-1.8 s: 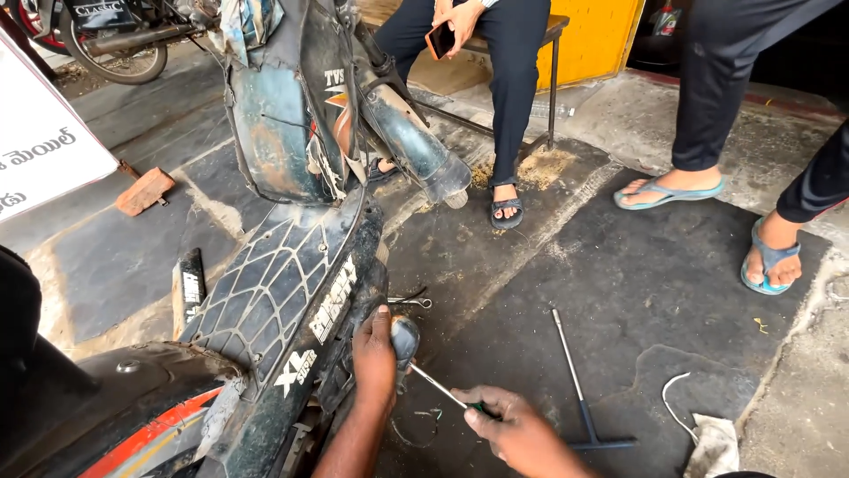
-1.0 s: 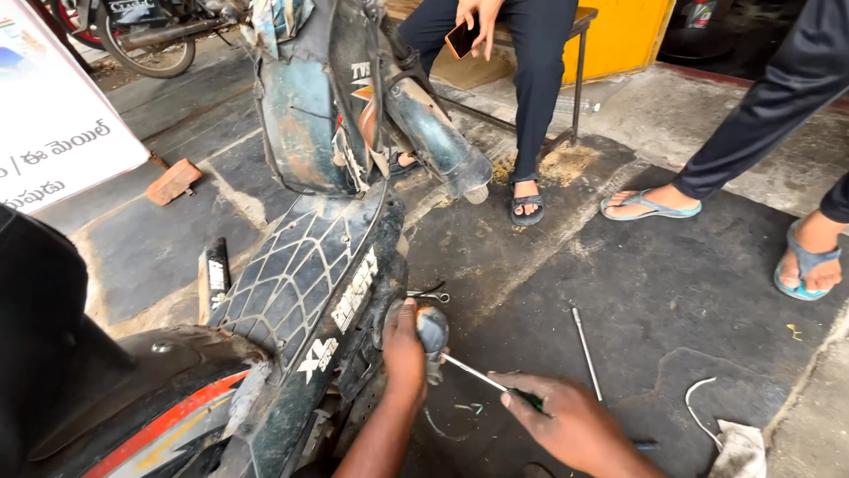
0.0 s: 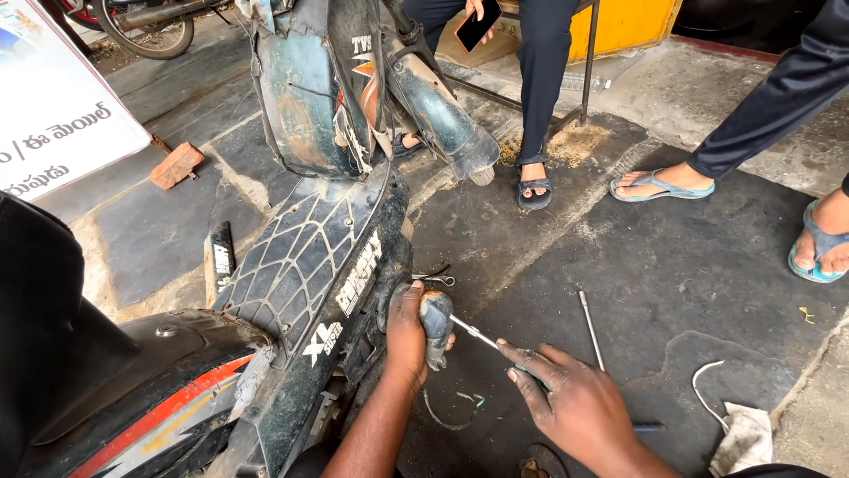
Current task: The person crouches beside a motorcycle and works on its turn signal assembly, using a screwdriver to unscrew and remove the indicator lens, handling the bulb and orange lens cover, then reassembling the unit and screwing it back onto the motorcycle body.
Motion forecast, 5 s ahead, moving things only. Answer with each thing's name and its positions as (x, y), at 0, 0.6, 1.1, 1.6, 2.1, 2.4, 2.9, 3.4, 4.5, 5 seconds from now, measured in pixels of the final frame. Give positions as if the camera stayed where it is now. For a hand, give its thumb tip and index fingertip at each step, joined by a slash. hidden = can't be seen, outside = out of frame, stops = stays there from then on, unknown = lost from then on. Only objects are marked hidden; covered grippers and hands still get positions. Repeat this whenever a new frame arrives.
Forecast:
green-handled screwdriver: (501, 351) (500, 358) (504, 357) (543, 346) (516, 368) (496, 387) (444, 454) (473, 376) (478, 373) (480, 371)
turn signal unit with orange lens: (435, 320) (437, 315) (439, 310) (457, 315) (445, 325) (403, 311) (389, 315) (411, 315) (431, 315) (433, 315)
left hand: (414, 282)/(428, 292) (415, 282)/(433, 299) (422, 278)/(432, 288) (435, 286)/(444, 300) (428, 293)/(440, 308) (374, 292)/(396, 296) (355, 291)/(379, 292) (389, 285)/(414, 290) (409, 285)/(426, 295) (410, 286)/(427, 295)
right hand: (513, 377)/(500, 336) (505, 377)/(498, 343) (516, 367)/(503, 346) (559, 349)/(529, 339) (522, 378)/(515, 351) (503, 411)/(496, 378) outside/(458, 438) (493, 403)/(486, 367) (489, 392)/(478, 367) (494, 390)/(485, 368)

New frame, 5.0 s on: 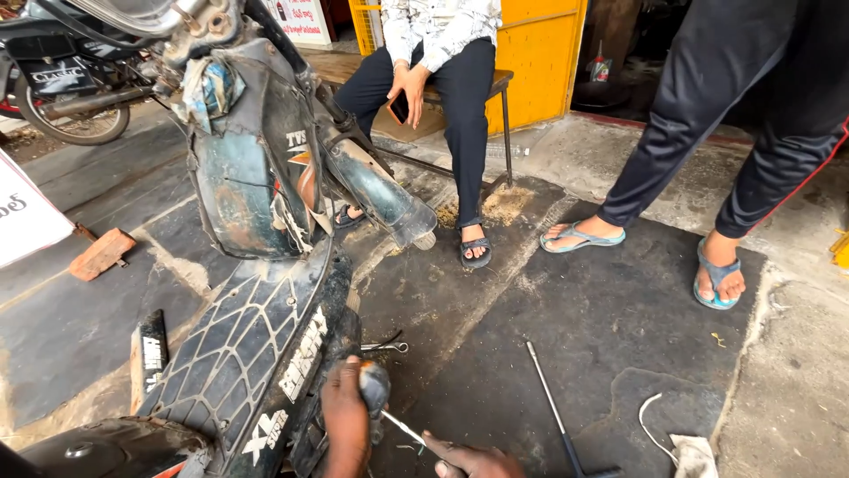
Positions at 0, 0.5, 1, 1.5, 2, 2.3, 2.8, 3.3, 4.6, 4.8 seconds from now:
green-handled screwdriver: (426, 443) (442, 427) (438, 421) (443, 423) (445, 412) (443, 437) (500, 359) hidden (496, 433) (498, 419)
turn signal unit with orange lens: (373, 389) (360, 393) (375, 397) (381, 393) (377, 391) (392, 389) (401, 412) (396, 412) (401, 408) (456, 439)
left hand: (347, 361)/(365, 369) (330, 367)/(356, 369) (354, 369)/(370, 382) (360, 366)/(376, 380) (342, 377)/(366, 373) (364, 379)/(375, 379) (384, 375)/(391, 383) (382, 374)/(392, 376) (398, 374)/(406, 379) (456, 405)/(452, 406)
right hand: (440, 462)/(431, 439) (454, 453)/(441, 412) (463, 459)/(440, 420) (454, 446)/(445, 419) (434, 452)/(435, 427) (431, 459)/(428, 451) (479, 379)/(497, 343) (442, 434)/(436, 371) (486, 442)/(485, 406) (478, 429)/(474, 412)

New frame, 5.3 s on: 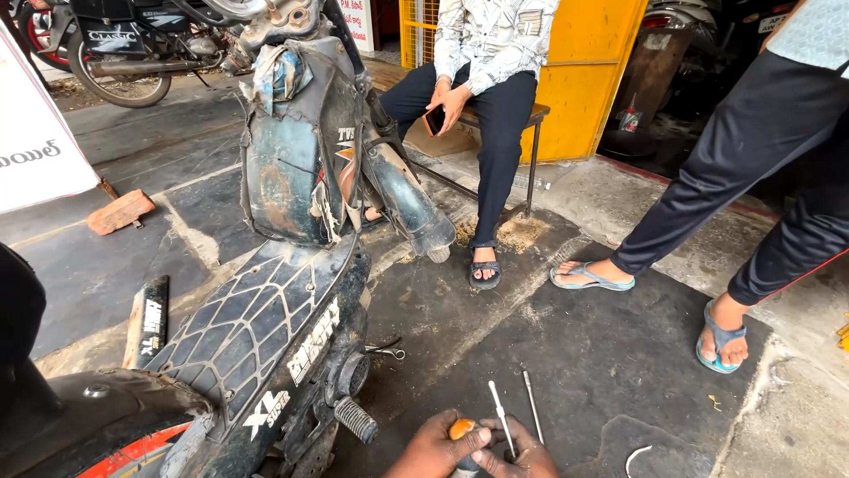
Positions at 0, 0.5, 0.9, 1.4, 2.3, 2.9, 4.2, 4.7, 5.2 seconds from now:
green-handled screwdriver: (508, 437) (526, 411) (477, 440) (470, 444) (470, 452) (499, 448) hidden hidden hidden
turn signal unit with orange lens: (467, 446) (422, 398) (412, 392) (420, 396) (423, 399) (426, 390) hidden hidden (524, 407)
left hand: (481, 428)/(468, 434) (427, 383)/(424, 388) (392, 368)/(405, 379) (399, 375)/(409, 385) (413, 378)/(404, 380) (403, 360)/(410, 384) (290, 420)/(239, 418) outside outside
right hand: (480, 445)/(487, 423) (533, 424)/(528, 405) (496, 468)/(488, 434) (492, 477)/(479, 447) (488, 467)/(472, 445) (480, 474)/(480, 456) unknown

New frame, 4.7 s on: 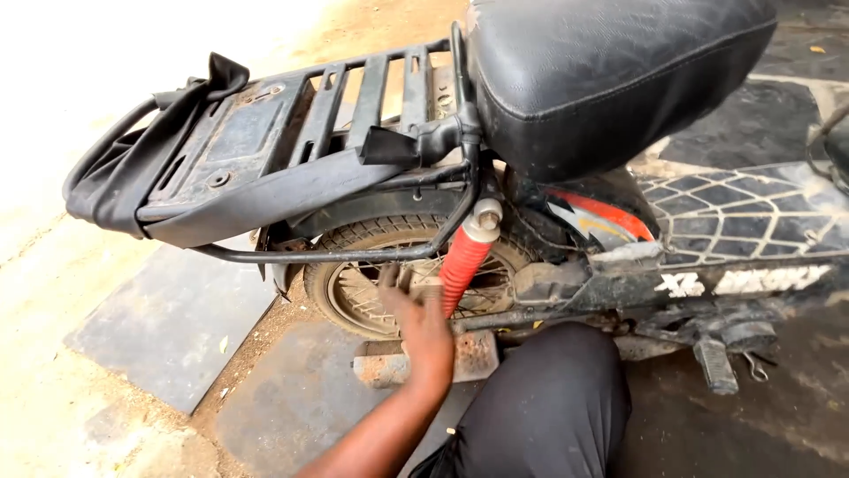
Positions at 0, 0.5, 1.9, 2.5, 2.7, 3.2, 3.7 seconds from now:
thin motorcycle wire: hidden hidden (554, 236) (525, 233) (529, 228) (535, 225) hidden
left hand: (438, 284)/(394, 266) (562, 352)/(541, 317) (533, 232)/(531, 226) (561, 254)/(552, 260) (556, 244)/(554, 249) (556, 238)/(558, 237) (559, 264)/(543, 247)

